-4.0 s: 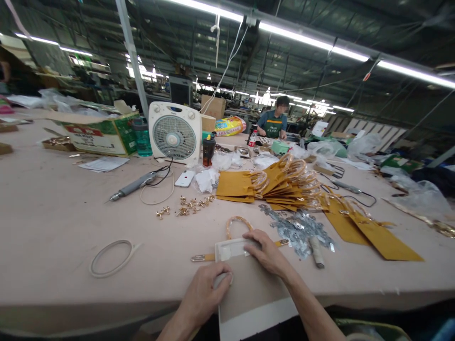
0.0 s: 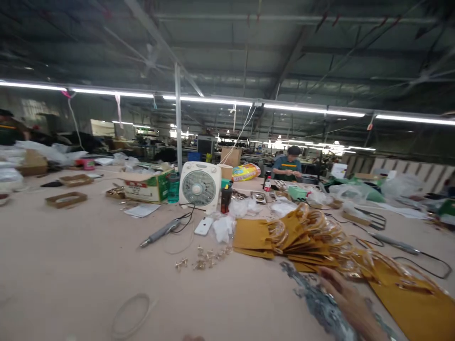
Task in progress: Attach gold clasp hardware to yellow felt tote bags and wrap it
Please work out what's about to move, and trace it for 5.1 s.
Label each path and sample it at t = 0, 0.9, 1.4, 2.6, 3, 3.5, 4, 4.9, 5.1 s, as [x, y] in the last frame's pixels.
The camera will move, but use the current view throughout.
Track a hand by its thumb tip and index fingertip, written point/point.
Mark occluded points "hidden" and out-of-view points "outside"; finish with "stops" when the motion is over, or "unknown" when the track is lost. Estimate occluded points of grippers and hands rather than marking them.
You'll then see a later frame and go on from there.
yellow felt bag panel with handle: [252, 234] [257, 233] [257, 308] outside outside stops
thin roll of double-sided tape: [132, 315] [132, 315] [132, 315] [132, 315] [132, 315] [153, 331] [178, 339] [168, 336] [168, 338]
right hand: [323, 283]/[322, 271] [275, 235]/[276, 237] [284, 279]/[278, 274] unknown

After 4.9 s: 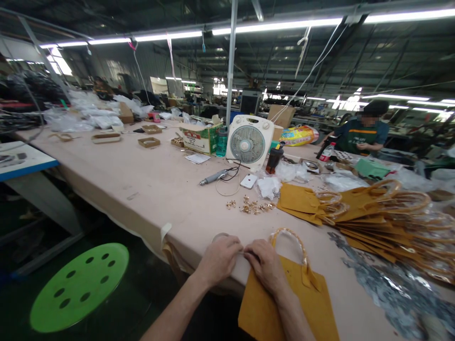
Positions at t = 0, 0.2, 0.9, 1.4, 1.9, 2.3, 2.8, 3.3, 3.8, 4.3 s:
thin roll of double-sided tape: [223, 243] [223, 245] [223, 242] [203, 227] [186, 214] stops
gold clasp: hidden hidden hidden hidden hidden [228, 202] [254, 220] [273, 233] stops
left hand: [233, 255]/[245, 250] [238, 253]/[245, 253] [240, 249]/[241, 253] [214, 226]/[220, 226] [215, 208]/[219, 197] [228, 204]/[230, 203] [259, 221]/[257, 219] [273, 233]/[274, 230] stops
right hand: [246, 253]/[245, 256] [247, 252]/[245, 254] [246, 254]/[242, 258] [268, 240]/[267, 241] [267, 239]/[265, 239] [273, 237]/[271, 238] [287, 234]/[284, 235] [286, 238]/[282, 231] [281, 238]/[279, 237] [279, 237]/[277, 235]

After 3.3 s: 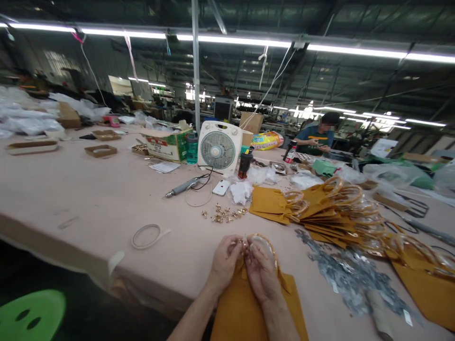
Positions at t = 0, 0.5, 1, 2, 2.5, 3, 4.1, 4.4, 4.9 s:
left hand: [242, 244]/[244, 239] [244, 245]/[245, 242] [243, 246]/[245, 241] [242, 245]/[244, 240] [244, 249]/[248, 237] [248, 256]/[247, 237] [249, 253]/[247, 237] stops
right hand: [254, 247]/[252, 240] [250, 248]/[249, 247] [248, 248]/[247, 245] [245, 248]/[241, 241] [250, 245]/[245, 240] [261, 246]/[255, 247] [252, 250]/[252, 244] [254, 249]/[250, 244] [257, 246]/[251, 249]

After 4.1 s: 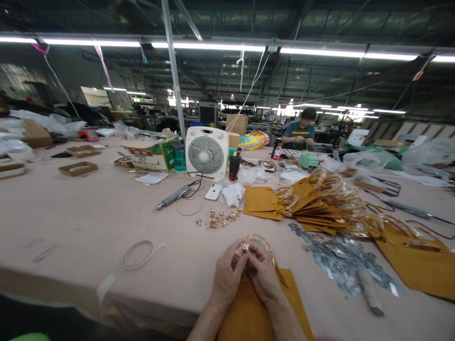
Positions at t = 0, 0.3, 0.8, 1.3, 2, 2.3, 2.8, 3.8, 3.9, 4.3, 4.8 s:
yellow felt bag panel with handle: [259, 312] [259, 312] [259, 312] [259, 312] [259, 312] [259, 312] [259, 312] [259, 312] [259, 312] [257, 323] [260, 326]
gold clasp: [245, 247] [245, 247] [246, 249] [241, 247] [240, 249] [240, 249] [240, 249] [247, 245] [248, 244] [275, 250] [274, 267]
left hand: [246, 256]/[242, 239] [246, 254]/[245, 242] [245, 254]/[245, 242] [239, 251]/[241, 242] [241, 251]/[242, 246] [240, 250]/[242, 248] [239, 251]/[242, 244] [243, 255]/[249, 246] [242, 254]/[248, 245] [235, 249]/[234, 237] [234, 259]/[232, 244]

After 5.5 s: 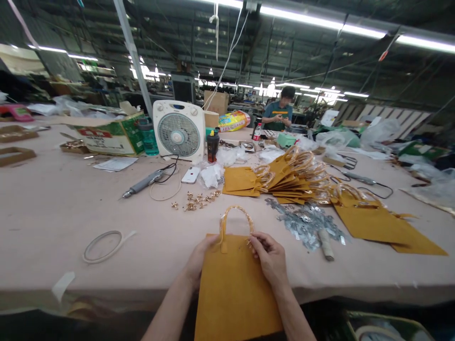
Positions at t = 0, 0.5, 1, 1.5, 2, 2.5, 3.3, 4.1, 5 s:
yellow felt bag panel with handle: [237, 285] [236, 286] [234, 288] [234, 288] [234, 288] [234, 289] [235, 289] [237, 289] [241, 276]
gold clasp: [250, 242] [242, 244] [243, 248] [243, 248] [241, 250] [238, 251] [237, 252] [239, 250] [243, 249]
left hand: [223, 237]/[237, 239] [221, 238]/[237, 240] [219, 238]/[234, 241] [219, 239]/[234, 243] [219, 239]/[234, 245] [220, 241]/[235, 243] [220, 242]/[234, 242] [223, 239]/[229, 248] [223, 237]/[228, 241]
right hand: [252, 239]/[251, 237] [245, 243]/[244, 240] [246, 253]/[242, 244] [246, 253]/[243, 243] [245, 254]/[241, 247] [244, 257]/[238, 249] [243, 259]/[236, 250] [243, 255]/[237, 248] [249, 271]/[237, 246]

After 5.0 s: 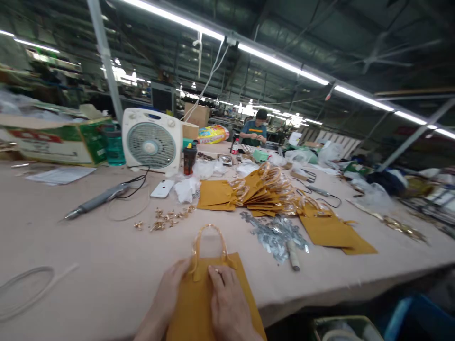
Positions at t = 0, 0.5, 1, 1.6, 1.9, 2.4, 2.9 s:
yellow felt bag panel with handle: [212, 303] [213, 296] [203, 295] [201, 295] [202, 288] [202, 286] [203, 294]
gold clasp: [215, 271] [217, 270] [214, 264] [208, 266] [205, 264] [206, 267] [206, 268]
left hand: [193, 259]/[200, 263] [200, 276]/[191, 274] [181, 256]/[180, 253] [177, 267]/[181, 254] [178, 270]/[183, 256] stops
right hand: [221, 295]/[209, 268] [220, 289]/[207, 270] [215, 278]/[206, 265] [212, 266]/[209, 256] [205, 263]/[206, 252] stops

